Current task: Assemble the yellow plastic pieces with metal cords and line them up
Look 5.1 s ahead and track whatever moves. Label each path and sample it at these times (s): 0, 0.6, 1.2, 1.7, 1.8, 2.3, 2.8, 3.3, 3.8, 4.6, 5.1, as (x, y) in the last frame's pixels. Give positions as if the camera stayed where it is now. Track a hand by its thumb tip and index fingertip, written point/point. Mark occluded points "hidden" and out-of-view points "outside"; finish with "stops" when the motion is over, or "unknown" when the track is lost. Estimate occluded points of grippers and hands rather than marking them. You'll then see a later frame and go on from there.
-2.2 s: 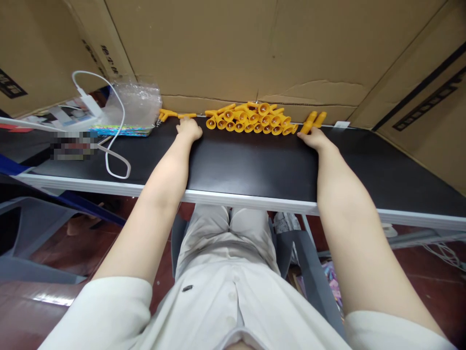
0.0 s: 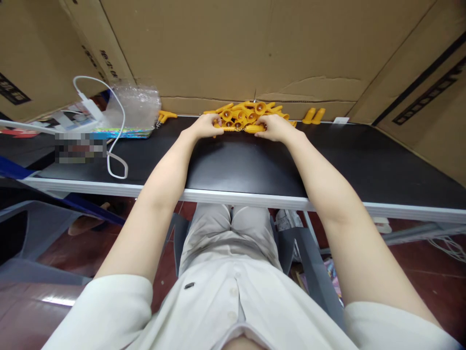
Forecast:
yellow T-handle with metal spiral: (221, 128) (227, 122) stops
yellow plastic sleeve: (254, 128) (251, 121) (251, 122) (250, 122) (251, 121) (250, 121) (250, 122) (251, 121) stops
left hand: (222, 132)/(220, 128) (224, 131)/(228, 120) (225, 130)/(228, 121) (225, 130)/(227, 122) (225, 131)/(228, 122) (225, 129)/(226, 122) (225, 129)/(228, 122) (226, 129)/(229, 120) stops
right hand: (256, 136)/(253, 127) (245, 129)/(249, 112) (252, 104)/(253, 125) (248, 116)/(252, 124) (252, 107)/(252, 127) (249, 125)/(253, 124) (250, 110)/(249, 130) (254, 102)/(248, 129) (249, 118)/(255, 123) (254, 102)/(248, 126) (257, 99)/(248, 128)

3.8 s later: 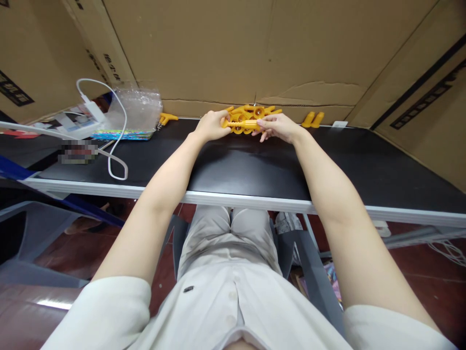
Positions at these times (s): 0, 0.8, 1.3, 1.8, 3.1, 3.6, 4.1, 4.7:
right hand: (249, 121)/(255, 126) (254, 106)/(248, 129) (257, 103)/(248, 131) (250, 125)/(254, 121) (247, 111)/(253, 123) (252, 110)/(251, 127) stops

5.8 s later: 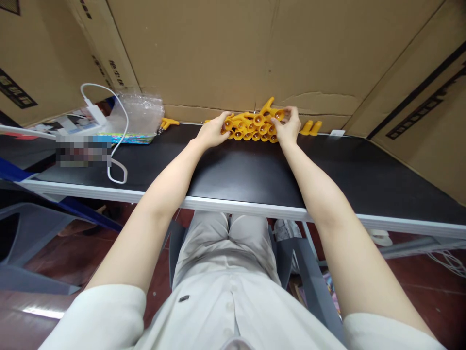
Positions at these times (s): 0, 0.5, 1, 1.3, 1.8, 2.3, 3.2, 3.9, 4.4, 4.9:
yellow T-handle with metal spiral: hidden hidden hidden hidden hidden hidden (168, 123) hidden hidden (177, 121)
yellow T-handle with metal spiral: (167, 122) (167, 122) (167, 122) (167, 122) (167, 122) (169, 123) (182, 124) (190, 128) stops
left hand: (226, 134)/(231, 116) (226, 134)/(231, 117) (227, 135)/(229, 137) (227, 136)/(229, 138) (217, 132)/(219, 132) (183, 133)/(164, 127) (182, 133)/(181, 131) (186, 139)/(185, 132) (189, 134)/(175, 128) (182, 131)/(176, 119)
right hand: (264, 114)/(276, 109) (277, 116)/(278, 111) (304, 137)/(305, 120) (303, 139)/(298, 127) (306, 130)/(302, 122) (300, 135)/(308, 128) (300, 139)/(303, 131) unknown

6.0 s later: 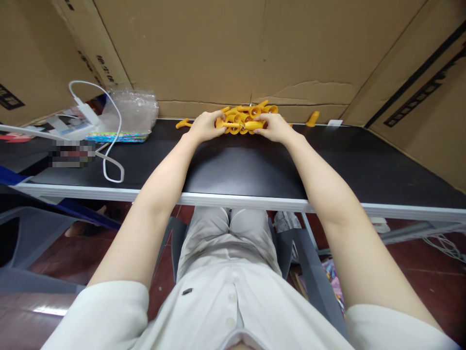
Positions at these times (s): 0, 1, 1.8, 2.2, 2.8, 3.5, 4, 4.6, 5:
right hand: (252, 133)/(249, 123) (252, 103)/(251, 130) (255, 107)/(250, 132) (250, 114)/(252, 128) (246, 123)/(253, 123) (255, 103)/(251, 125) (251, 123)/(257, 125) (252, 104)/(249, 126) (252, 109)/(251, 126)

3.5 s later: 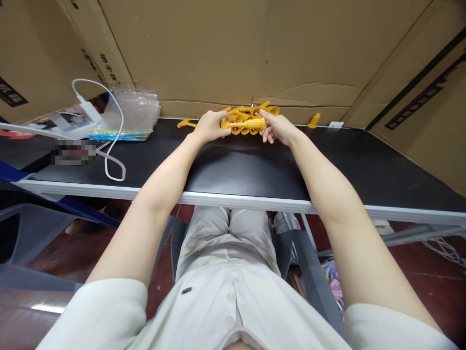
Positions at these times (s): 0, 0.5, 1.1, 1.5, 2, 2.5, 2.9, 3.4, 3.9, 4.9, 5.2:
right hand: (257, 104)/(253, 126) (253, 123)/(259, 126) (254, 105)/(250, 127) (254, 110)/(253, 126) (257, 106)/(251, 133) (252, 112)/(254, 126) (254, 106)/(254, 127) (246, 122)/(255, 125) (253, 107)/(252, 127) (250, 120)/(253, 127) (248, 130)/(256, 122)

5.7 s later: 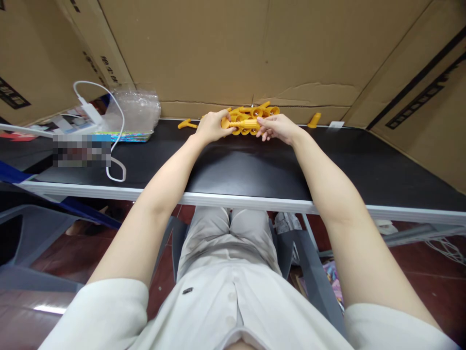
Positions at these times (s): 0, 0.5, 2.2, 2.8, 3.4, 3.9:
yellow T-handle with metal spiral: (229, 123) (228, 124) (233, 118) (248, 100) (261, 84) (258, 94)
yellow plastic sleeve: (250, 123) (249, 124) (257, 115) (265, 106) (272, 100) (268, 102)
yellow T-handle with metal spiral: (187, 124) (187, 124) (187, 124) (184, 125) (196, 124) (203, 132)
left hand: (230, 130)/(229, 122) (230, 131)/(228, 122) (233, 131)/(233, 109) (200, 130)/(198, 120) (201, 134)/(200, 130) (201, 134)/(202, 132)
right hand: (248, 115)/(257, 126) (250, 113)/(253, 125) (261, 102)/(257, 115) unknown

